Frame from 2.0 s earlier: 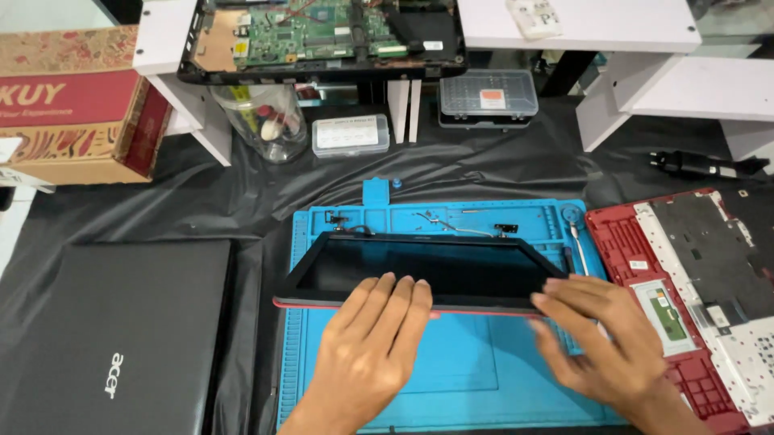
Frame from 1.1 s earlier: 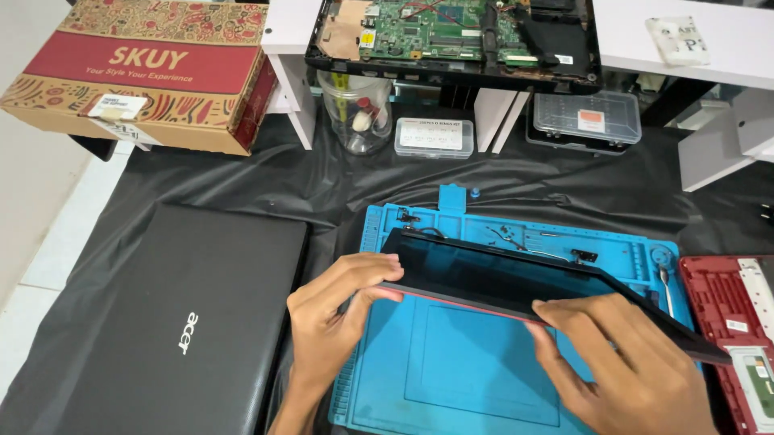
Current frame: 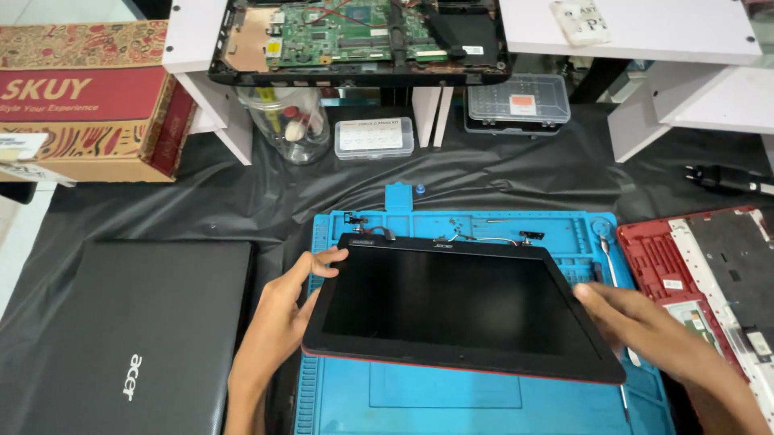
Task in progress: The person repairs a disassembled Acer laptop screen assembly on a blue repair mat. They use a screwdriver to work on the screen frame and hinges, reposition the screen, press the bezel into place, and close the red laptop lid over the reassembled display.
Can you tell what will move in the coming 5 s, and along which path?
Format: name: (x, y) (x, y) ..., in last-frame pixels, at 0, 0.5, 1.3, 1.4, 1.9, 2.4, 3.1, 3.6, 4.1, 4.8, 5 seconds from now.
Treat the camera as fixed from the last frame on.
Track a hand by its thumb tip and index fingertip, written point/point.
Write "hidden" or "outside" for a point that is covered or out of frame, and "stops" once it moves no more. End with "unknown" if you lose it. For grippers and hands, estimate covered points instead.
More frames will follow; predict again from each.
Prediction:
red Acer laptop screen assembly: (453, 303) (450, 305) (441, 277) (443, 273) (452, 270) (454, 265) (445, 256) (447, 244) stops
left hand: (326, 289)/(327, 270) (324, 306)/(327, 266) (308, 275)/(317, 267) (305, 276)/(314, 267) (423, 324)/(430, 296) (557, 271)/(552, 234) (547, 280)/(567, 248) (535, 243)/(537, 221) (435, 253)/(464, 235) (376, 239)/(380, 224) (344, 235)/(302, 186)
right hand: (584, 291)/(586, 296) (572, 301)/(564, 280) (582, 290)/(581, 261) (584, 292)/(588, 259) (572, 273)/(586, 244) (578, 255)/(589, 232) (590, 239)/(586, 218) (602, 250)/(589, 220) (620, 247)/(592, 223) (592, 235)/(584, 213) (598, 234)/(584, 209)

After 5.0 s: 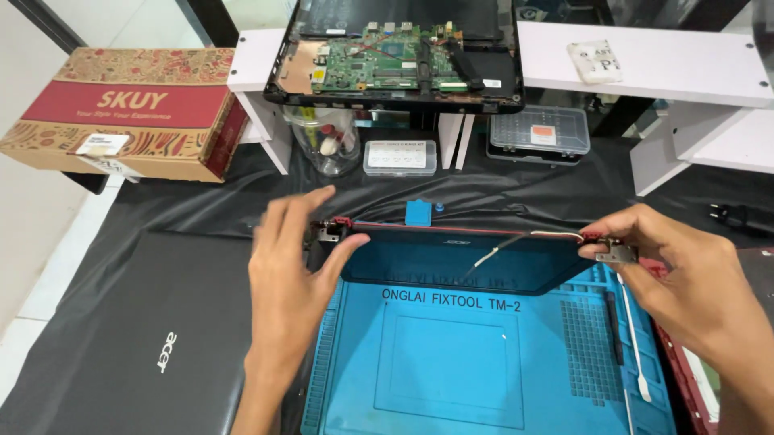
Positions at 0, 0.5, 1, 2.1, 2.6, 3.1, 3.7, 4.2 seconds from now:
red Acer laptop screen assembly: (460, 257) (455, 262) (461, 263) (452, 278) (462, 335) (499, 298) (493, 288) (455, 264)
left hand: (360, 236)/(327, 188) (351, 252)/(350, 233) (318, 250)/(337, 236) (326, 277)/(330, 273) (311, 344)/(313, 329) (343, 292)/(363, 274) (347, 294)/(369, 270) (321, 278)/(342, 259)
right hand: (606, 257)/(593, 232) (612, 264)/(599, 240) (617, 265)/(605, 245) (559, 310)/(549, 288) (582, 349)/(566, 299) (630, 307)/(626, 287) (629, 304)/(644, 293) (584, 330)/(589, 315)

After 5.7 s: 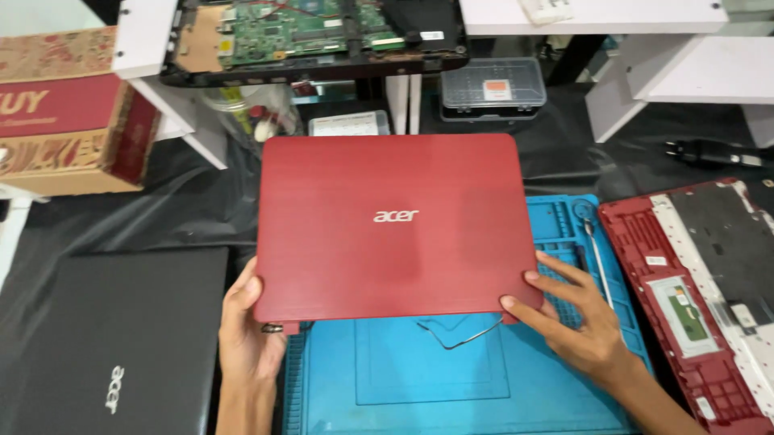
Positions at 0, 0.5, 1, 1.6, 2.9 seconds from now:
red Acer laptop screen assembly: (397, 224) (409, 221) (415, 223) (425, 264) (444, 346)
left hand: (252, 278)/(277, 246) (266, 295)/(283, 250) (287, 278)/(292, 269) (272, 274)/(279, 299) (340, 327)/(323, 293)
right hand: (526, 304)/(509, 303) (545, 290)/(539, 293) (547, 297)/(540, 302) (582, 347)/(577, 310) (545, 322)/(536, 285)

